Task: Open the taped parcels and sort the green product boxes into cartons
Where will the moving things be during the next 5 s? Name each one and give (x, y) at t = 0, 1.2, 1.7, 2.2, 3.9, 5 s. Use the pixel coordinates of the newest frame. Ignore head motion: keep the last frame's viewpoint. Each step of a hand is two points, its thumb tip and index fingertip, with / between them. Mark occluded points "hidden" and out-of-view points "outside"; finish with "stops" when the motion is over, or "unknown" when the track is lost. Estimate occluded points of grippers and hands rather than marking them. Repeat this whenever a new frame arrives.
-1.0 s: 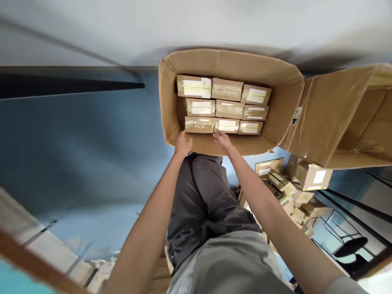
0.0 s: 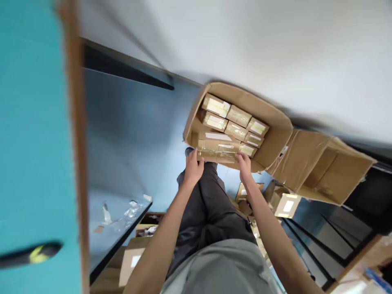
taped brown parcel with thin white strips and a side label: (219, 148) outside stops
small taped brown parcel with white label: (215, 122) (215, 122) (215, 122) (214, 122) outside hidden
left hand: (202, 157)/(200, 146) (211, 168)/(209, 156) unknown
right hand: (237, 154)/(234, 152) (226, 166)/(225, 165) (223, 131)/(223, 130) (218, 130)/(220, 131) outside (222, 114)/(223, 113)

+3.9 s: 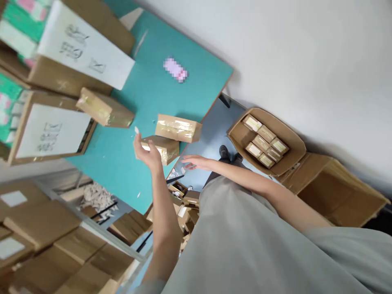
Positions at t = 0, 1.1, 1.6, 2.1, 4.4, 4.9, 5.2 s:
small taped brown parcel with white label: (162, 149) hidden hidden (168, 150) (129, 155) (105, 140) (89, 130)
taped brown parcel with large white label: (252, 123) (250, 121) (247, 126) (246, 139) (119, 173) (87, 156) (84, 151)
left hand: (151, 141)/(140, 132) (242, 125)/(241, 118) (240, 128)/(240, 123) unknown
right hand: (179, 161)/(180, 159) (253, 127)/(253, 128) unknown

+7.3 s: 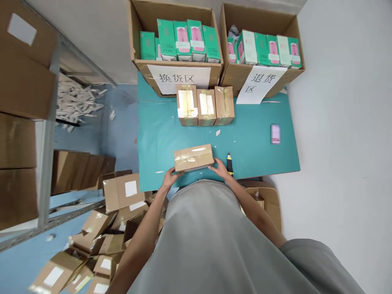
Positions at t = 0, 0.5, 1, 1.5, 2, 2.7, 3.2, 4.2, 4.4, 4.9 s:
taped brown parcel with thin white strips and a side label: (194, 158) (196, 160) (196, 160) (196, 163) (198, 169) (199, 163) (200, 163) (200, 163) (201, 162) (216, 162)
left hand: (184, 170)/(182, 168) (184, 167)/(183, 168) (181, 175)/(182, 172) (177, 165)/(176, 162) (180, 170)/(178, 168) (185, 174)/(184, 173) unknown
right hand: (207, 166)/(210, 159) (211, 163)/(213, 160) (214, 169)/(213, 166) (214, 160)/(213, 161) (216, 165)/(215, 167) (215, 169)/(215, 169) (217, 165)/(216, 166) (217, 158)/(217, 160) (216, 157)/(217, 159) (233, 157)/(231, 158)

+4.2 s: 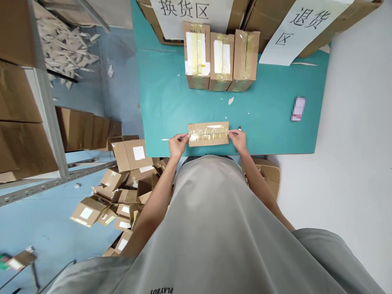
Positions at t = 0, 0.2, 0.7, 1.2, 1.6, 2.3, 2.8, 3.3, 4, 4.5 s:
taped brown parcel with thin white strips and a side label: (208, 134) (208, 133) (227, 134) (218, 132) (208, 130) (170, 132) (186, 130) (208, 129) (206, 132) (205, 135)
left hand: (190, 135)/(189, 135) (190, 133)/(189, 134) (239, 153)/(242, 141) (218, 144)/(217, 135) (187, 130)/(188, 131) unknown
right hand: (226, 130)/(226, 133) (226, 129)/(226, 132) (246, 131)/(243, 132) (239, 131)/(238, 135) (226, 131)/(227, 134) (152, 138)/(150, 138) (187, 128)/(187, 130) (226, 128)/(227, 131) (226, 145)/(224, 144) (222, 122)/(222, 131)

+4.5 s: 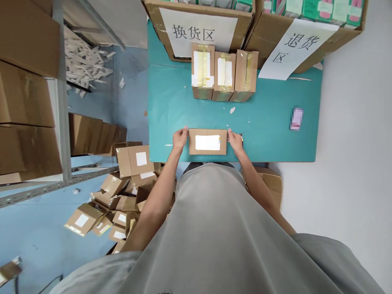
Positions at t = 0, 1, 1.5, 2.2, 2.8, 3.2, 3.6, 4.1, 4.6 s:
small taped brown parcel with white label: (224, 76) (224, 76) (224, 76) (233, 76) (239, 76) stops
taped brown parcel with large white label: (203, 71) (203, 71) (200, 68) (212, 71) (218, 72) stops
plain brown parcel with yellowish tape: (246, 75) (246, 75) (243, 73) (254, 74) (260, 75) stops
black and yellow utility knife: (241, 139) (241, 139) (241, 139) (241, 139) (241, 139) (236, 145) (230, 131) (187, 138) (187, 137)
left hand: (187, 126)/(190, 131) (185, 122)/(181, 118) (196, 86)/(186, 81) (207, 89)/(202, 84) (198, 107)/(186, 105) (194, 130)/(182, 119) (193, 141)/(192, 127) (194, 142)/(194, 128) (194, 142)/(195, 128)
right hand: (224, 129)/(223, 137) (231, 124)/(237, 121) (239, 90)/(253, 91) (249, 92)/(256, 92) (234, 134)/(243, 131) (235, 143)/(239, 139) (234, 135)/(234, 131) (197, 140)/(200, 138) (197, 138)/(200, 136)

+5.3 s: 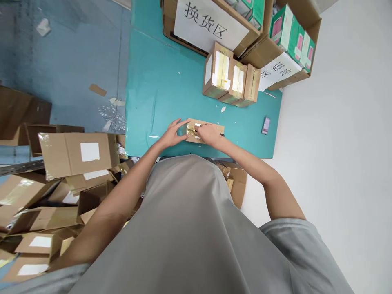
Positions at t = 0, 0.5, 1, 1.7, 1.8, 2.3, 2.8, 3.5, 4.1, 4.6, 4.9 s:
taped brown parcel with thin white strips and a side label: (205, 132) (206, 132) (209, 132) (210, 133) (210, 133) (195, 133) (202, 131) (219, 136) stops
black and yellow utility knife: (196, 131) (232, 135) (234, 135) (233, 139) (232, 140) (229, 144) (229, 138) (237, 135) (214, 140) (210, 139) (210, 145)
left hand: (190, 137)/(189, 121) (191, 135)/(188, 120) (191, 135)/(187, 121) (193, 135)/(189, 122) (193, 136)/(189, 122) (173, 131)/(169, 118) (181, 133)/(179, 121) (209, 131)/(206, 127) (211, 129)/(207, 126) (207, 128)/(206, 125) (206, 131)/(206, 129)
right hand: (197, 131)/(197, 129) (227, 134)/(223, 136) (226, 137)/(224, 136) (227, 138)/(224, 137) (227, 139)/(224, 138) (229, 135)/(224, 139) (226, 129)/(226, 138) (233, 132)/(229, 134) (213, 143)/(210, 135) (210, 142)/(209, 137) (211, 150)/(209, 147)

